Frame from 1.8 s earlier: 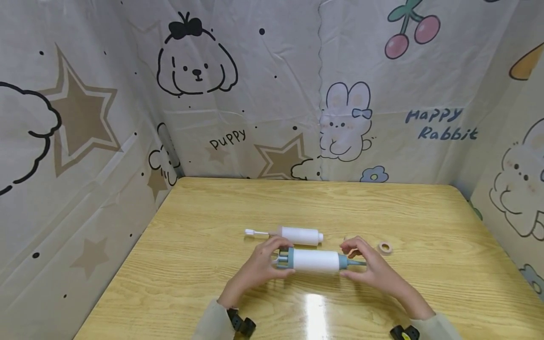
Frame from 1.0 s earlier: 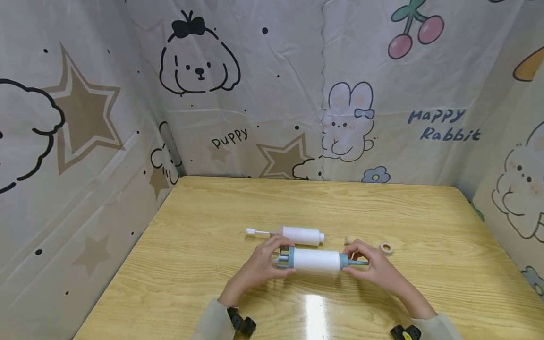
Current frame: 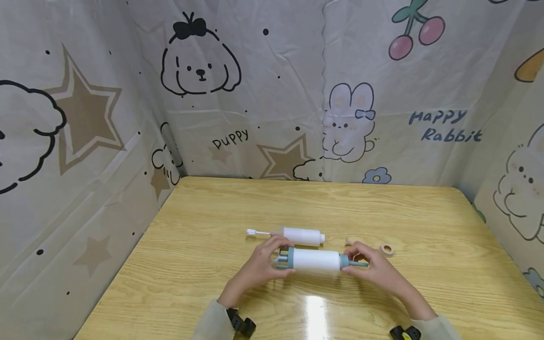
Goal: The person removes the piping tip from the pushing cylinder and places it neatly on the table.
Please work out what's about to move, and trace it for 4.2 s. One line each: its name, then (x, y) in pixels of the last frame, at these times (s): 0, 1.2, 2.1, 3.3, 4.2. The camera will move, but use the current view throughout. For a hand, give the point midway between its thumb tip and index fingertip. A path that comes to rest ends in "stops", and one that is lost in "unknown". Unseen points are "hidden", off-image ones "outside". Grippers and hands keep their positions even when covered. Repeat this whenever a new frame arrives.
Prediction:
white piping cylinder with teal end: (309, 260) (308, 260) (304, 260) (297, 265) (297, 264)
left hand: (293, 256) (292, 255) (288, 256) (282, 260) (284, 255)

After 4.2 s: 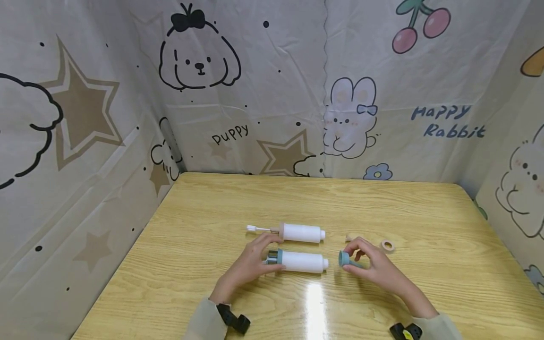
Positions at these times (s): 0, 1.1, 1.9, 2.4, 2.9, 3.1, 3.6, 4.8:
teal screw ring: (343, 258) (319, 260) (316, 257) (316, 256) (314, 256) (314, 258) (316, 260) (315, 256)
long teal piping tip: (355, 263) (330, 264) (327, 263) (326, 261) (326, 260) (325, 261) (311, 260) (309, 257)
left hand: (284, 252) (315, 259) (313, 256) (313, 255) (312, 255) (311, 257) (313, 259) (309, 254)
right hand: (341, 257) (318, 260) (328, 254) (330, 260) (330, 260) (329, 259) (323, 259) (313, 255)

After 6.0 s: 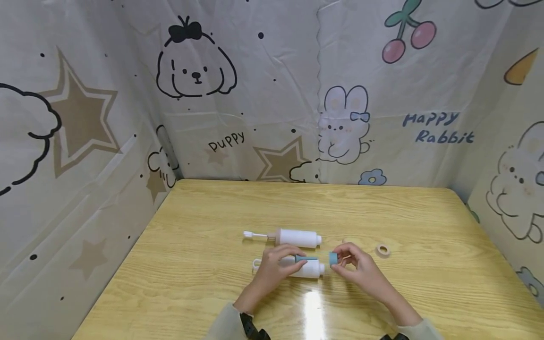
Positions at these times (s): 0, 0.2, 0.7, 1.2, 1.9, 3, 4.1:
teal screw ring: (333, 259) (341, 258) (359, 260) (373, 262) (389, 264) (395, 280) (395, 279)
long teal piping tip: (306, 259) (310, 258) (325, 259) (339, 261) (356, 265) (361, 270) (362, 280)
left hand: (304, 257) (309, 257) (324, 258) (337, 260) (354, 263) (358, 267) (361, 278)
right hand: (330, 257) (337, 256) (355, 258) (370, 260) (385, 261) (388, 277) (388, 277)

